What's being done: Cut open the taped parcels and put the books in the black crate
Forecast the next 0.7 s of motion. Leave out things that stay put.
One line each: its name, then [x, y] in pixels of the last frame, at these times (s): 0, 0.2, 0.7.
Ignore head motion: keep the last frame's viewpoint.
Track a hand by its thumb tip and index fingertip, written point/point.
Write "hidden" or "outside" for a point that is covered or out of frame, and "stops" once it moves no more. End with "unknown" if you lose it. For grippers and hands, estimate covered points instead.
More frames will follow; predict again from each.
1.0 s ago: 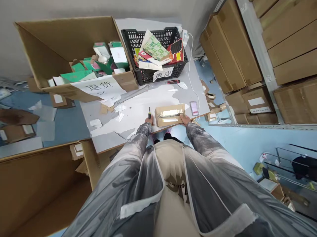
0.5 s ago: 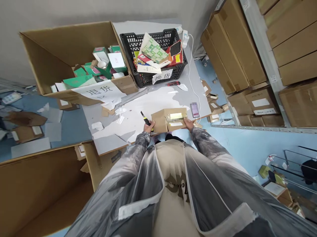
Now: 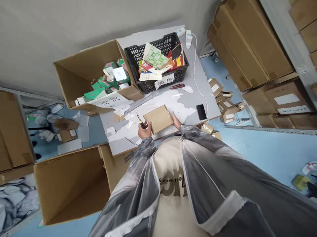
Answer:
right hand: [167, 114]/[165, 113] [184, 113]/[182, 113] [195, 117]/[196, 116]

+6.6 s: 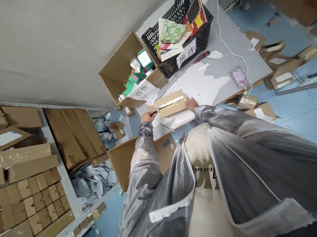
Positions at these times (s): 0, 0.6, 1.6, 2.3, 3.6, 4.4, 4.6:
small cardboard parcel: [171, 104] [173, 104] [180, 105] [182, 102] [191, 97] [185, 93] [183, 92]
yellow and black utility knife: [153, 113] [162, 115] [167, 115] [170, 116] [174, 116] [180, 114] [178, 114]
left hand: [156, 114]/[154, 112] [164, 114]/[163, 112] [171, 114]/[170, 113] [172, 114]/[172, 113] [177, 118]/[177, 117] [181, 114]/[185, 114] [181, 114]/[184, 115]
right hand: [183, 101]/[185, 98] [175, 100]/[168, 94] [180, 97]/[178, 94] [183, 86]/[187, 85] [189, 93]/[192, 93] [187, 98]/[184, 95] [181, 97]/[174, 95]

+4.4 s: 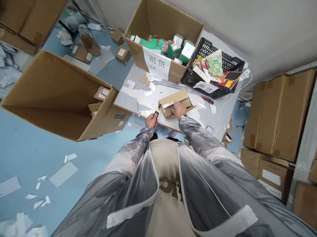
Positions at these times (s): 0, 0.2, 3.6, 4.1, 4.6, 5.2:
small cardboard parcel: [175, 105] [175, 103] [173, 113] [173, 113] stops
yellow and black utility knife: [157, 113] [155, 110] [151, 104] stops
left hand: [157, 113]/[158, 116] [156, 113]/[157, 115] [164, 104]/[163, 99] [164, 102]/[162, 100] [165, 101]/[163, 102] [164, 101]/[161, 104]
right hand: [173, 109]/[174, 105] [170, 104]/[168, 97] [181, 117]/[189, 114] [184, 116]/[189, 113] [191, 117]/[190, 117] [170, 110]/[172, 110]

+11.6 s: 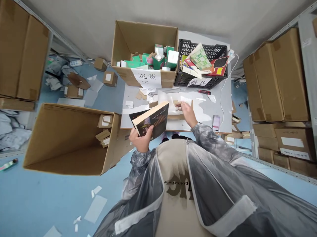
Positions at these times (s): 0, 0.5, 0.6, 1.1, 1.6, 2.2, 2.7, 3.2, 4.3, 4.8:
small cardboard parcel: [173, 111] [163, 109] stops
dark illustrated paperback book: [151, 120] [186, 118] [191, 119] [214, 125] [224, 126] [227, 121] [226, 117] [223, 116] [222, 121] [215, 112]
left hand: [150, 125]/[145, 131] [173, 112]/[170, 105] [177, 113]/[176, 108] [205, 126]/[205, 122] [207, 123]/[211, 121] [216, 122]/[205, 118] [232, 128]/[213, 116] [209, 115]/[200, 111] [210, 116]/[206, 117] [207, 112]/[198, 112]
right hand: [179, 101]/[174, 105] [201, 115]/[192, 120] [207, 117]/[198, 122] [209, 132]/[200, 133] [232, 121]/[217, 122] [241, 116]/[222, 118] [233, 124]/[214, 128] [235, 113]/[219, 111] [228, 115]/[218, 118] [218, 112]/[216, 110]

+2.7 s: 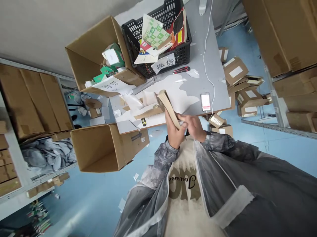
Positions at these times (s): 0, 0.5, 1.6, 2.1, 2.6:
dark illustrated paperback book: [169, 111] [172, 108] [181, 110] [175, 100] [142, 39]
left hand: [186, 119]/[173, 106] [157, 111]/[160, 104] [169, 108]/[172, 107] [169, 102]/[168, 103] [130, 84]/[127, 81]
right hand: [182, 115]/[174, 120] [183, 99]/[178, 98] [189, 100]/[185, 105] [179, 98]/[180, 95] [176, 81]/[173, 81]

